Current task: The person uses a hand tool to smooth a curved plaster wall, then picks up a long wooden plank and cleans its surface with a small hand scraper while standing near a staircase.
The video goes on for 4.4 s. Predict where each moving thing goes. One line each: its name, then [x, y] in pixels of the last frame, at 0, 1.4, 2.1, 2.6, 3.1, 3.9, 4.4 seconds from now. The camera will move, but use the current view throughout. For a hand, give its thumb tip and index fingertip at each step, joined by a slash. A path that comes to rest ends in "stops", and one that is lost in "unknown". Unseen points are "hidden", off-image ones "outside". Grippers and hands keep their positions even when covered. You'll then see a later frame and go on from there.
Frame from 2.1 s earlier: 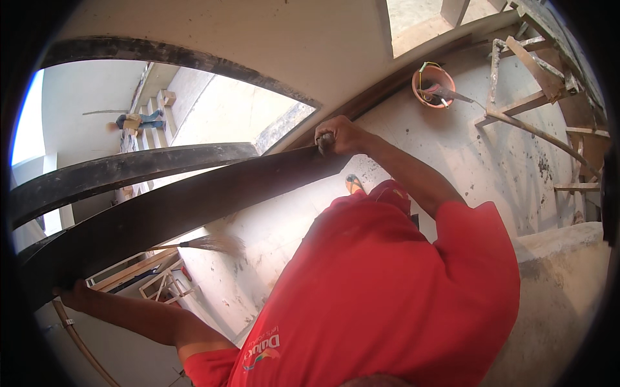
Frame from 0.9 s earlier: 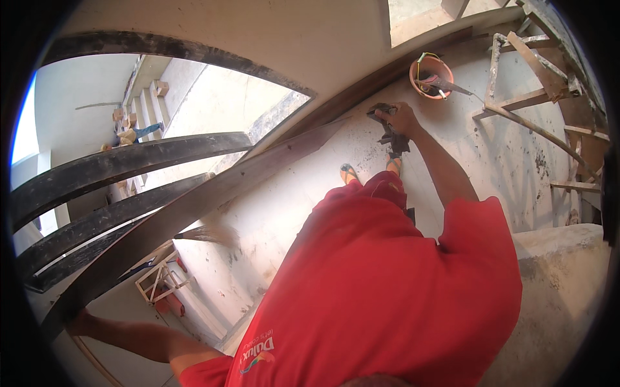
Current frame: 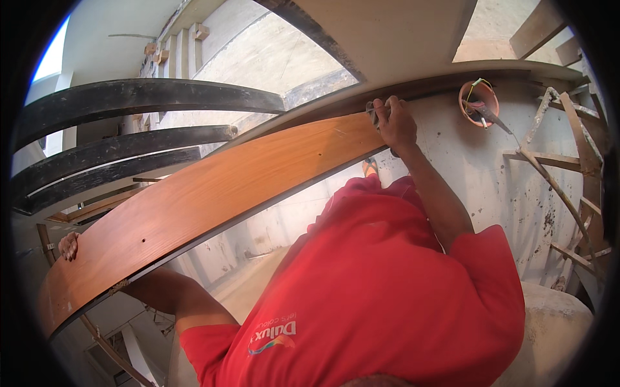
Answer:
long wooden plank with orange-brown face: [199, 196] [211, 169] [211, 174] [213, 173] [215, 173] [216, 168] [223, 167]
dark dirty rag: [376, 114] [399, 135] [385, 138] [387, 139] [389, 144] [372, 149] [411, 167]
left hand: [64, 251]/[69, 256] [80, 223]/[85, 228] [77, 226]/[84, 232] [79, 220]/[84, 225] [80, 217]/[86, 223] [83, 212]/[88, 216] [82, 208]/[88, 214]
right hand: [376, 101]/[388, 108] [387, 130]/[388, 129] [375, 132]/[379, 132] [379, 134]/[384, 135] [379, 140]/[383, 141] [361, 147]/[366, 149] [398, 138]/[403, 140]

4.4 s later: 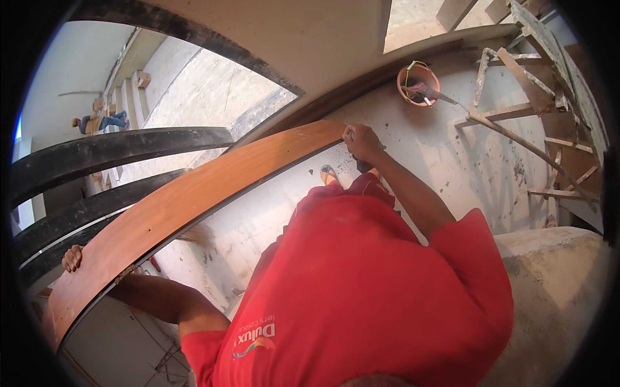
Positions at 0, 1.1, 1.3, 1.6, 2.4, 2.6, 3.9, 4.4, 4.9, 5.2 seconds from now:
long wooden plank with orange-brown face: [184, 198] [250, 206] [275, 191] [284, 168] [284, 125] [288, 118] [292, 114] [297, 121] [296, 129] [297, 128]
dark dirty rag: [362, 160] hidden hidden hidden hidden hidden hidden [306, 109] [319, 97] [346, 83]
left hand: [65, 264]/[71, 269] [217, 224]/[222, 216] [246, 208]/[251, 202] [268, 187]/[278, 177] [299, 135]/[300, 132] [286, 135]/[286, 130] [313, 110]/[317, 114] [319, 109]/[323, 111] [322, 114]/[325, 116] [321, 115]/[324, 117]
right hand: [343, 136]/[348, 137] [434, 111]/[436, 104] [455, 98]/[456, 93] [470, 79]/[475, 76] [479, 64]/[481, 61] [452, 60]/[455, 58] [401, 68]/[399, 60] [315, 106]/[309, 109] [326, 107]/[323, 107] [354, 92]/[353, 91]

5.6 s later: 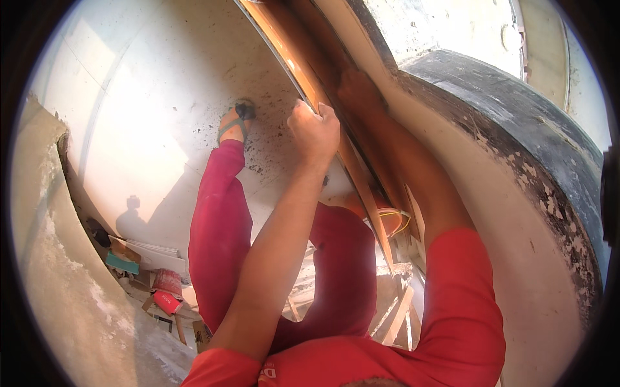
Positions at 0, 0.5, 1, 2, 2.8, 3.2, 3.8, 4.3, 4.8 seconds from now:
long wooden plank with orange-brown face: [303, 75] [301, 75] [301, 76] [330, 90] outside outside outside outside hidden
dark dirty rag: hidden hidden hidden [379, 274] [410, 308] [337, 292] hidden hidden hidden
left hand: [322, 104]/[314, 109] [322, 105]/[316, 113] [318, 102]/[314, 111] [354, 91]/[349, 94] [156, 255]/[160, 249] [100, 254]/[105, 253] unknown
right hand: [347, 93]/[350, 92] [350, 107]/[351, 104] [351, 109]/[354, 108] [386, 277]/[392, 270] [424, 300]/[432, 289] [403, 298]/[411, 288] unknown

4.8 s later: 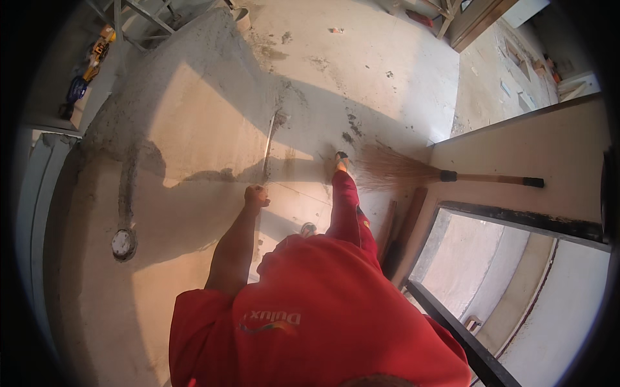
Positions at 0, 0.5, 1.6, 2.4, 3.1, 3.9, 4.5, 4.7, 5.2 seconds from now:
dark dirty rag: [396, 202] [398, 128] hidden [212, 31] [214, 111] [206, 130] [154, 67] [161, 50] [201, 11]
long wooden plank with orange-brown face: hidden hidden [165, 237] [165, 237] [165, 237] [164, 215] [93, 152] [105, 125] [142, 86]
left hand: [266, 189]/[267, 190] [274, 146]/[276, 149] [254, 30]/[254, 32] [188, 23]/[182, 24] [191, 29]/[201, 29] [188, 30]/[204, 28] [174, 30]/[169, 29] [160, 28]/[162, 36] [173, 32]/[180, 36]
right hand: [377, 284]/[379, 286] [403, 122]/[409, 125] [344, 14]/[348, 16] [204, 35]/[200, 38] [214, 114]/[210, 118] [205, 138]/[205, 144] [157, 64]/[154, 71] [164, 47]/[159, 55] [204, 8]/[201, 13]

